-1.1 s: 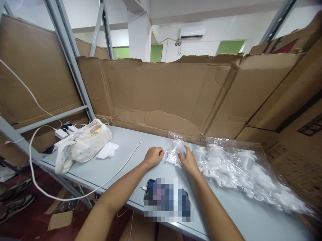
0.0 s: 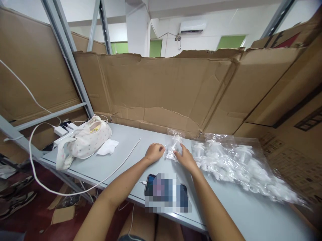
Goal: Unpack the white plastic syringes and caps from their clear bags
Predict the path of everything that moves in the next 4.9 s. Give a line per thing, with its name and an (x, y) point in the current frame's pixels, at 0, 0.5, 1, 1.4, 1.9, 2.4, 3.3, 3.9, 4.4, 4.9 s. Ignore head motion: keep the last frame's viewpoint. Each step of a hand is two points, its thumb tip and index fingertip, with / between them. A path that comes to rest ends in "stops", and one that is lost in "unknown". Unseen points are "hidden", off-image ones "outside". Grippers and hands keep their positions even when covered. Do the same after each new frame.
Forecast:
clear plastic bag: (173, 145) (172, 144) (178, 136) (175, 139) (170, 139) (173, 134) (186, 141) (182, 145) (186, 142) (184, 144)
white plastic syringe: (173, 145) (172, 146) (179, 136) (177, 142) (171, 142) (172, 135) (188, 143) (184, 146) (189, 144) (186, 146)
bunch of small white caps: (171, 155) (174, 154) (175, 155) (183, 160) (185, 156) (189, 138) (204, 144) (199, 144) (204, 143) (200, 143)
left hand: (164, 149)/(165, 151) (165, 145)/(166, 147) (166, 143)/(165, 145) (160, 137)/(164, 130) (162, 135)/(163, 132) (161, 135)/(165, 131) (165, 144)/(163, 140) (159, 148)/(160, 148) (157, 140)/(156, 139) (166, 144)/(166, 141)
right hand: (175, 151)/(179, 144) (177, 146)/(182, 140) (178, 143)/(177, 139) (182, 152)/(182, 141) (187, 144)/(196, 131) (193, 144)/(186, 143) (198, 146)/(199, 148) (190, 148)/(192, 148) (198, 146)/(200, 149) (194, 146)/(195, 147)

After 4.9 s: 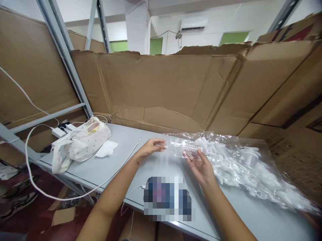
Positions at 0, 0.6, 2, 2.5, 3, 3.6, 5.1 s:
clear plastic bag: (185, 147) (180, 149) (198, 140) (195, 142) (189, 143) (191, 138) (203, 138)
white plastic syringe: (187, 148) (178, 152) (151, 144) (153, 142) (150, 145) stops
bunch of small white caps: (203, 145) (195, 148) (209, 152) (204, 151) (191, 150) (185, 151) (170, 158)
left hand: (166, 146)/(167, 143) (170, 153)/(173, 146) (146, 149)/(142, 149) (158, 145)/(159, 138) (164, 146)/(168, 143) (161, 143)/(164, 145) (166, 158)/(169, 153)
right hand: (196, 149)/(197, 150) (187, 152)/(188, 150) (210, 149)/(210, 145) (205, 149)/(205, 145) (194, 150)/(193, 142) (193, 150)/(194, 142) (201, 149)/(207, 144)

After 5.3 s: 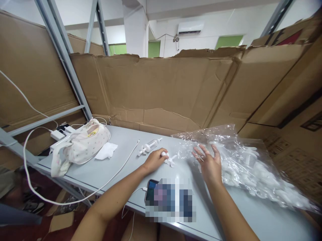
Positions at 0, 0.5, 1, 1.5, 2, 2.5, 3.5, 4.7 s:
clear plastic bag: (205, 141) (211, 141) (210, 141) (208, 140) (207, 140) (206, 140) (170, 168) (169, 183)
bunch of small white caps: (169, 160) (169, 161) (169, 162) (170, 165) (171, 168) (171, 168) (167, 167) (167, 167)
left hand: (168, 157)/(168, 154) (169, 159)/(172, 156) (171, 167)/(171, 163) (171, 165)/(174, 158) (175, 173)/(178, 169) (177, 173)/(180, 170) (165, 147)/(164, 148) (163, 143)/(165, 147)
right hand: (205, 150)/(212, 145) (208, 150)/(216, 145) (207, 151)/(214, 145) (206, 150)/(212, 145) (206, 150)/(211, 145) (205, 150)/(211, 144) (180, 165)/(172, 158) (178, 158)/(177, 161)

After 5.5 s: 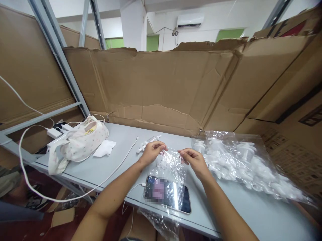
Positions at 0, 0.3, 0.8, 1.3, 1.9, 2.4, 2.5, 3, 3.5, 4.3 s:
clear plastic bag: (169, 184) (172, 183) (174, 160) (176, 154) (176, 141) (181, 139) (182, 138) (177, 131) (181, 129) (176, 136)
left hand: (167, 146)/(166, 148) (167, 147)/(169, 148) (166, 146)/(166, 148) (166, 148)/(166, 149) (166, 146)/(164, 150) (167, 148)/(165, 152) (166, 148)/(165, 151) (165, 144)/(164, 145) (167, 149)/(167, 149) (163, 146)/(162, 133)
right hand: (180, 151)/(179, 154) (182, 151)/(183, 157) (186, 150)/(185, 153) (193, 146)/(189, 147) (189, 148)/(185, 148) (188, 148)/(186, 149) (188, 148)/(186, 148) (182, 155)/(178, 151) (183, 152)/(181, 152) (182, 150)/(178, 150)

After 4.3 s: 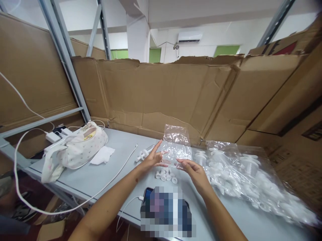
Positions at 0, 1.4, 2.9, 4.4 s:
clear plastic bag: (176, 146) (173, 151) (171, 152) (127, 143)
left hand: (162, 155)/(162, 142) (166, 157)/(165, 145) (165, 158)/(159, 142) (123, 145)/(124, 141)
right hand: (183, 161)/(178, 161) (185, 161)/(182, 150) (180, 163)/(180, 155) (183, 162)/(181, 151)

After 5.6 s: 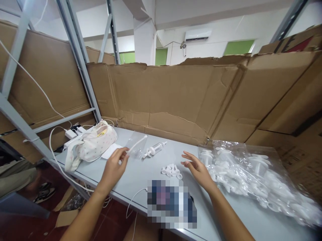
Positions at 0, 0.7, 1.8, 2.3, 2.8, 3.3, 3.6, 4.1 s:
white plastic syringe: (154, 150) (154, 150) (159, 149) (169, 156) (192, 157) (192, 161) stops
white charging cable: (70, 177) (64, 194) (73, 193) stops
left hand: (127, 156)/(129, 151) (123, 144)/(123, 143) (160, 154)/(161, 146) (170, 163)/(179, 164) (174, 165)/(174, 161) (175, 164)/(169, 165) (177, 166)/(170, 173) (176, 164)/(173, 161)
right hand: (186, 160)/(183, 153) (185, 161)/(182, 156) (185, 164)/(181, 159) (181, 163)/(179, 156) (184, 165)/(183, 158) (194, 160)/(185, 159) (191, 160)/(187, 162) (188, 161)/(185, 154)

